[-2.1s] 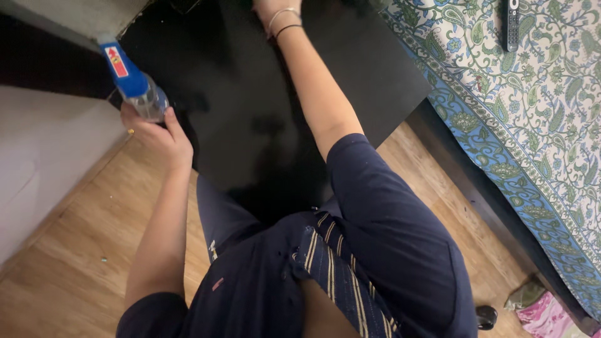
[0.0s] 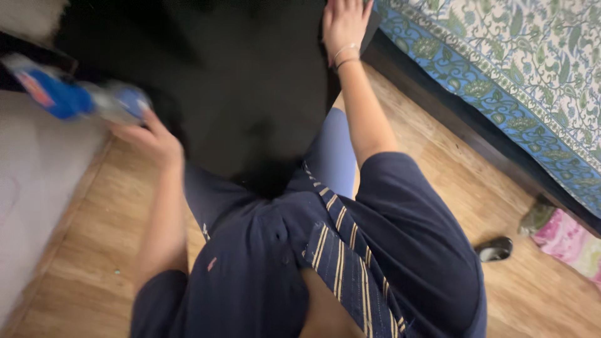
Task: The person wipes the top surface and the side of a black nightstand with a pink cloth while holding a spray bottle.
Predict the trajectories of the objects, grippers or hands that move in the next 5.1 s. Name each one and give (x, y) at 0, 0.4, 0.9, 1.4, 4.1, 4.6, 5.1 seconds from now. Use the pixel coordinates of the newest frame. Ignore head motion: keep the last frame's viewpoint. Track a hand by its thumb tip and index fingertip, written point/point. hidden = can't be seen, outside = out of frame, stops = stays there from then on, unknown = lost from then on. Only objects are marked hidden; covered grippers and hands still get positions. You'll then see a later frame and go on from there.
clear spray bottle with blue trigger head: (89, 100) (156, 105) (141, 93) (141, 94) (111, 112) (106, 141) (124, 112)
pink cloth: hidden (214, 81) (328, 21) (199, 124) hidden (148, 86) (128, 90)
left hand: (146, 109)/(106, 113) (194, 122)/(161, 118) (185, 109)/(153, 109) (180, 109)/(148, 108) (165, 110)/(135, 118) (159, 121)/(143, 126) (166, 107)/(134, 117)

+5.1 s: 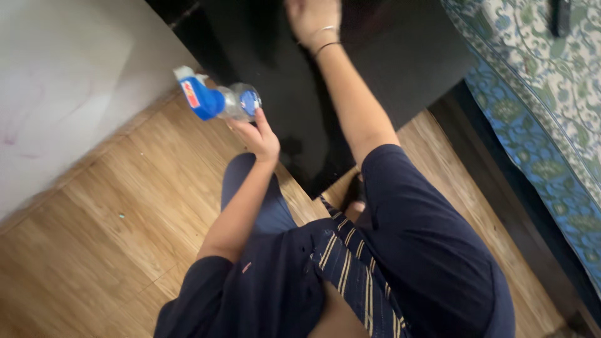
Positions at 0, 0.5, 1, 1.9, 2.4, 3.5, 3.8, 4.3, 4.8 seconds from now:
clear spray bottle with blue trigger head: (222, 101) (217, 110) (229, 51) (222, 51) (221, 48) (215, 50) (216, 55) (216, 60) (220, 55)
pink cloth: (237, 86) (218, 84) outside outside outside outside outside outside outside
left hand: (258, 111)/(227, 109) (255, 114)/(233, 111) (242, 76)/(215, 60) (240, 77)/(214, 58) (238, 75)/(211, 57) (233, 81)/(209, 62) (233, 85)/(210, 66) stops

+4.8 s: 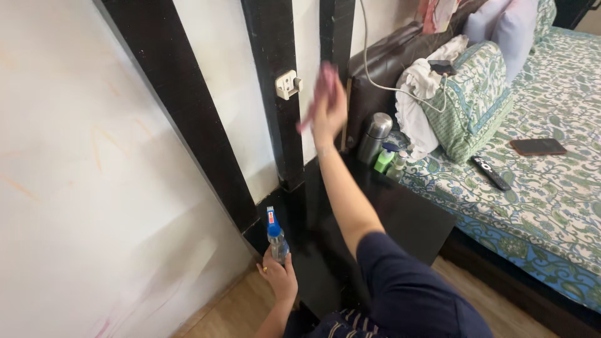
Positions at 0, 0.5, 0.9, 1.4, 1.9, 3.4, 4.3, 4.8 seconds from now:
pink cloth: (321, 92) (273, 60) (273, 71) (277, 59) (269, 75) hidden (280, 116) (303, 122)
right hand: (323, 92)/(332, 77) (283, 53)/(279, 35) (263, 57)/(256, 43) (253, 56)/(249, 35) (260, 75)/(252, 49) unknown

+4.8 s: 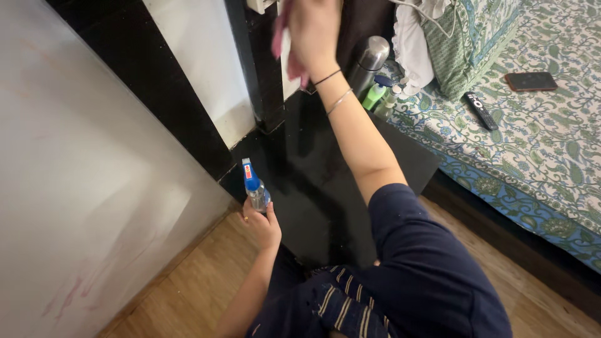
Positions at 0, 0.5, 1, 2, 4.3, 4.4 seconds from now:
clear spray bottle with blue trigger head: (254, 189) (254, 190) (252, 189) (252, 189) (300, 152) (304, 144)
pink cloth: (287, 45) (271, 58) (267, 49) (254, 14) outside outside
left hand: (271, 204)/(251, 196) (270, 205)/(249, 197) (268, 206)/(248, 199) (267, 205)/(246, 196) (303, 173)/(288, 158) (307, 166)/(293, 150)
right hand: (283, 20)/(273, 5) (283, 23)/(272, 1) (274, 32)/(266, 7) outside outside unknown

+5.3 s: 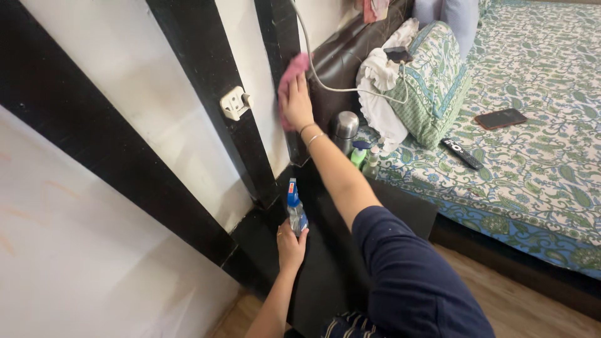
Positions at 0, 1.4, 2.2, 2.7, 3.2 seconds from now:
clear spray bottle with blue trigger head: (296, 208) (309, 289) (285, 274) (289, 279) (291, 281)
pink cloth: (291, 80) (403, 331) (343, 293) (341, 298) (339, 300)
small orange bottle with cream cap: hidden (382, 293) (327, 258) (327, 261) (331, 263)
left hand: (306, 228)/(291, 218) (324, 305)/(303, 294) (307, 286)/(288, 281) (310, 290)/(290, 286) (313, 292)/(294, 285)
right hand: (283, 95)/(291, 72) (388, 297)/(386, 286) (327, 262)/(324, 254) (326, 267)/(323, 258) (327, 270)/(328, 262)

